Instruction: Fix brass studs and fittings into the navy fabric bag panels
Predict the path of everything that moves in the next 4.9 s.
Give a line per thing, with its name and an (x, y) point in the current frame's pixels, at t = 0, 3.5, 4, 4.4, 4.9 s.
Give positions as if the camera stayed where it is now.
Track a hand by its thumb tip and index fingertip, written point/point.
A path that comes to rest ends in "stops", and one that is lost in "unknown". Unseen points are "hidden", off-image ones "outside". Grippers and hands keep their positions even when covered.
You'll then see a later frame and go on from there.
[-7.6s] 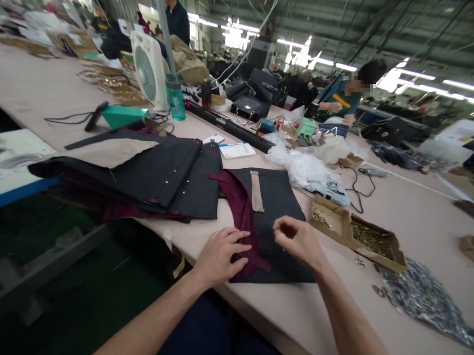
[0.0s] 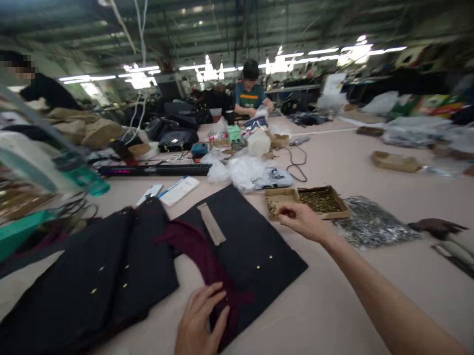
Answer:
right hand: (278, 218)/(276, 220) (282, 205)/(283, 207) (231, 293)/(226, 298) (226, 310)/(220, 310) (229, 314)/(220, 312)

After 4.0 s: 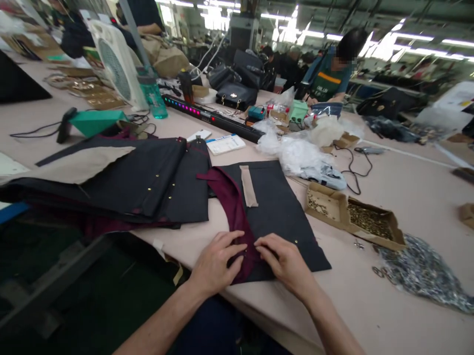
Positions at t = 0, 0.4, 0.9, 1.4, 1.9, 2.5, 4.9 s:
navy bag panel with maroon lining: (263, 217) (263, 217) (263, 217) (263, 217) (257, 216) (256, 223) (253, 229)
left hand: (239, 256)/(250, 247) (238, 257)/(247, 246) (238, 255)/(247, 246) (236, 258)/(247, 247) (236, 257)/(248, 246) (229, 254)/(222, 228) unknown
right hand: (261, 248)/(255, 249) (249, 257)/(242, 254) (249, 261)/(242, 255) (244, 256)/(247, 247) (244, 259)/(246, 248) (309, 246)/(320, 235) (235, 298)/(221, 275)

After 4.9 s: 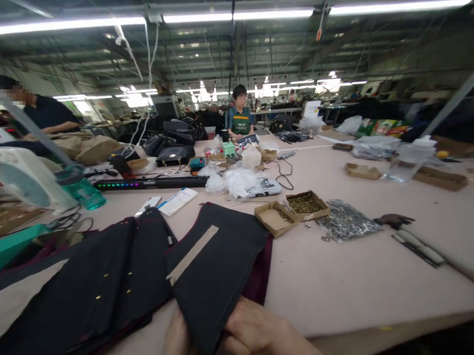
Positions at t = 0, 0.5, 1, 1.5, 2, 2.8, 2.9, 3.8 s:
navy bag panel with maroon lining: (218, 268) (221, 263) (222, 259) (224, 259) (222, 261) (220, 263) stops

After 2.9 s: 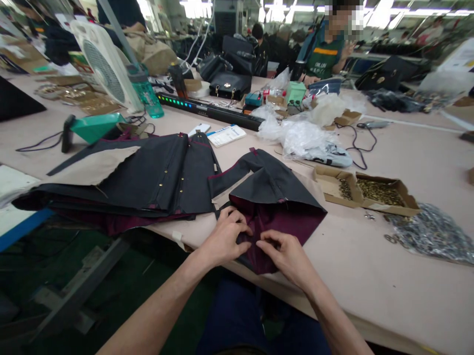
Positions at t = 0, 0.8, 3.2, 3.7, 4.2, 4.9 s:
right hand: (259, 243)/(258, 244) (260, 248)/(253, 247) (360, 192)/(349, 189) (351, 192)/(346, 191) (358, 182)/(350, 181) (259, 238)/(251, 236)

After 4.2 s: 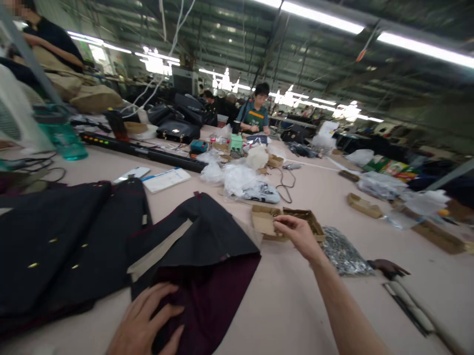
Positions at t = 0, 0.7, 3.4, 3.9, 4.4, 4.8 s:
brass ring fitting: hidden hidden (319, 266) (199, 330) (168, 334) (167, 332)
left hand: (173, 323)/(179, 309) (173, 338)/(180, 301) unknown
right hand: (275, 224)/(273, 223) (183, 317)/(175, 316) (318, 271)/(317, 270) (211, 333)/(206, 336) (179, 334)/(169, 341) (178, 346)/(165, 341)

